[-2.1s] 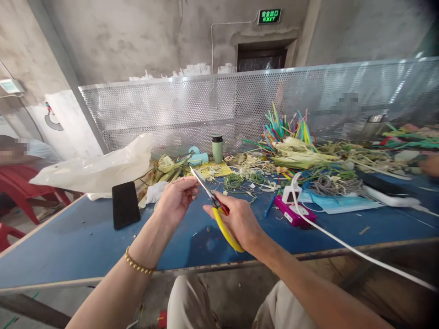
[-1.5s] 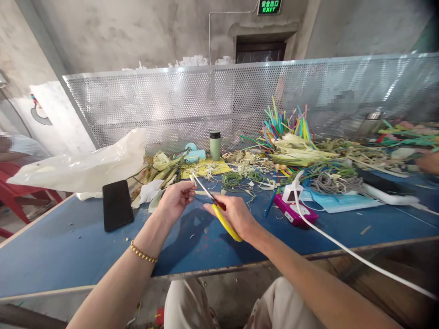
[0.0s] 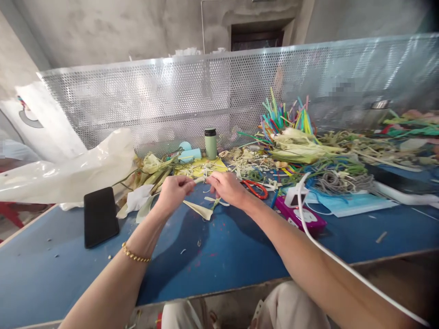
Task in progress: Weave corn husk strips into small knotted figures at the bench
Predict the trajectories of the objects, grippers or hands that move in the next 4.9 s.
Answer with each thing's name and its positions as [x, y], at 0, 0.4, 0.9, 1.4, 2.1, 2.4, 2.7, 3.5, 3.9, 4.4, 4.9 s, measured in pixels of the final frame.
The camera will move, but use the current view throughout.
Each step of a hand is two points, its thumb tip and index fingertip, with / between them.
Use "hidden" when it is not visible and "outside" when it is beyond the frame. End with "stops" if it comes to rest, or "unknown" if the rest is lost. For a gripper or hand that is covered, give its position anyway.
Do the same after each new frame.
pale folded corn husk strip: [200, 180] [178, 172] [198, 183] [203, 180] [201, 184] [203, 182] [203, 186] [216, 200] [207, 187] [204, 173] [209, 179]
tapered corn husk piece: [200, 210] [191, 190] [205, 188] [205, 188] [205, 188] [205, 188] [205, 188] [205, 188] [205, 188] [205, 188] hidden
small green knotted husk figure: [215, 203] [215, 203] [215, 203] [215, 203] [215, 203] [215, 203] [215, 203] [212, 207] [204, 190] [196, 181] [204, 184]
left hand: [196, 184]/[194, 189] [179, 174]/[180, 176] [197, 187]/[196, 192] [203, 187]/[201, 190] [208, 191]/[207, 196] [208, 188]/[209, 191] [205, 189]/[205, 194] [211, 204]/[211, 211] [207, 194]/[208, 199] [205, 184]/[201, 182] [214, 189]/[213, 185]
right hand: [207, 179]/[208, 190] [205, 190]/[206, 193] [201, 180]/[203, 183] [205, 178]/[204, 186] [204, 184]/[203, 187] [205, 183]/[208, 187] [205, 192]/[208, 194] [223, 197]/[220, 201] [211, 187]/[211, 190] [213, 172]/[213, 174] [211, 178]/[210, 180]

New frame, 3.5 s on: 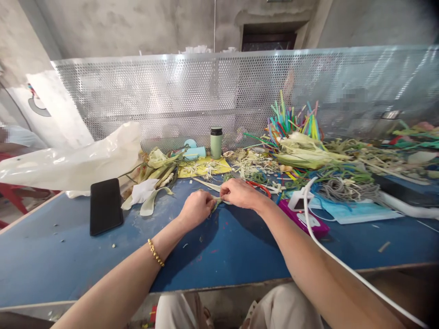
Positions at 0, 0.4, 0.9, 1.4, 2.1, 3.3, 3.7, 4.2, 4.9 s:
pale folded corn husk strip: [219, 198] [211, 185] [210, 171] [214, 177] [212, 178] [213, 180] [213, 179] [214, 180] [210, 177]
small green knotted husk figure: [215, 205] [210, 188] [204, 177] [212, 180] [207, 182] stops
left hand: [214, 202]/[214, 209] [211, 192]/[212, 197] [211, 182]/[206, 180] [220, 187]/[219, 183] [214, 185]/[212, 191] [217, 188]/[216, 191] [217, 187]/[216, 189] [218, 186]/[217, 189] [214, 184]/[212, 187]
right hand: [226, 196]/[223, 200] [216, 185]/[215, 188] [219, 171]/[219, 173] [217, 176]/[215, 178] [215, 182]/[216, 186] [215, 185]/[216, 188] [215, 184]/[217, 187] [217, 185]/[217, 186] [214, 179]/[219, 191]

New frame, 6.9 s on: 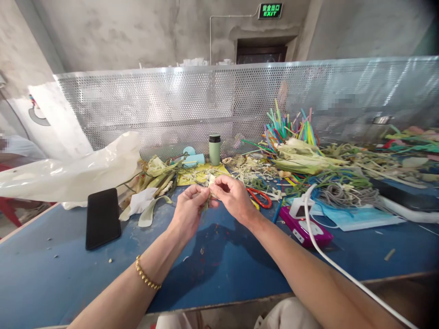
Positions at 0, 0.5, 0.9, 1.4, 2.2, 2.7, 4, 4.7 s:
pale folded corn husk strip: [211, 182] [210, 183] [212, 184] [212, 179] [194, 177] [217, 194] [207, 189] [207, 191]
small green knotted husk figure: [205, 201] [204, 200] [205, 204] [204, 195] [189, 194] [209, 201] [198, 207] [198, 202]
left hand: [215, 189]/[208, 194] [214, 191]/[208, 194] [215, 192]/[210, 196] [214, 185]/[211, 186] [197, 182]/[194, 184] [217, 198]/[215, 198] [208, 191]/[207, 193] [210, 195]/[206, 195]
right hand: [211, 185]/[217, 193] [213, 183]/[219, 194] [211, 187]/[214, 193] [217, 174]/[217, 180] [224, 179]/[226, 183] [215, 185]/[214, 186] [236, 178]/[232, 177] [216, 187]/[218, 192]

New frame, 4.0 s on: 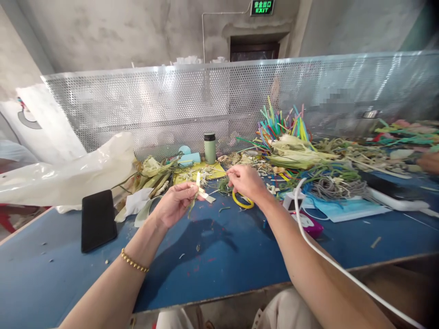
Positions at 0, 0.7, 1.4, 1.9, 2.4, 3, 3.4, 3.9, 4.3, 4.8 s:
pale folded corn husk strip: [200, 186] [201, 188] [206, 198] [207, 199] [206, 199] [206, 200] [211, 202] [202, 187] [201, 185] [203, 195]
small green knotted husk figure: [192, 205] [193, 200] [196, 202] [200, 200] [200, 200] [199, 198] [203, 199] [197, 191] [196, 189] [197, 193]
left hand: [201, 189]/[201, 191] [204, 192]/[200, 193] [207, 194]/[205, 197] [211, 194]/[207, 197] [210, 195]/[206, 198] [206, 200]/[206, 202] [211, 204]/[210, 204] [203, 189]/[200, 188] [199, 188]/[197, 190] [202, 193]/[202, 194]
right hand: [230, 175]/[226, 175] [210, 184]/[212, 189] [206, 191]/[207, 195] [207, 191]/[208, 195] [207, 190]/[208, 194] [209, 187]/[210, 192] [207, 187]/[209, 191] [205, 192]/[205, 197] [205, 191]/[205, 195] [202, 189]/[205, 195]

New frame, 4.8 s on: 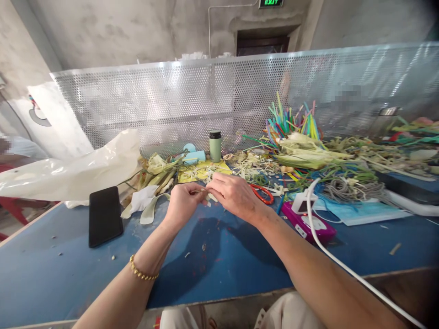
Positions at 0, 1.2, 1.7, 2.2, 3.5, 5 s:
pale folded corn husk strip: [209, 195] [210, 182] [208, 181] [207, 181] [221, 200] [207, 183]
left hand: [208, 192]/[209, 193] [209, 185]/[207, 185] [206, 183]/[205, 184] [204, 182]/[203, 183] [221, 199]/[217, 199] [205, 188]/[206, 187]

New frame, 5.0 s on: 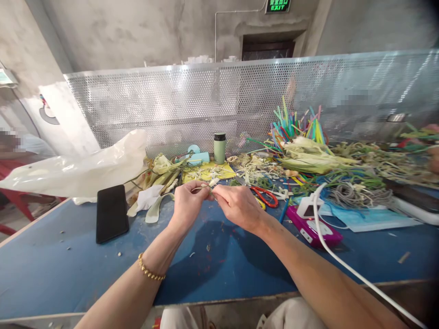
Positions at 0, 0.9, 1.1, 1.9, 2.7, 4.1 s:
pale folded corn husk strip: [213, 185] [211, 195] [219, 202] [213, 184] [215, 187] [212, 182]
small green knotted husk figure: [206, 189] [207, 192] [212, 199] [208, 189] stops
left hand: [211, 189]/[211, 188] [209, 196]/[214, 195] [217, 204]/[220, 205] [212, 186]/[209, 186] [213, 186]/[213, 185] [210, 191]/[212, 190]
right hand: [216, 194]/[215, 202] [216, 196]/[217, 202] [218, 193]/[220, 197] [218, 190]/[212, 194] [213, 183]/[219, 194] [215, 190]/[215, 196]

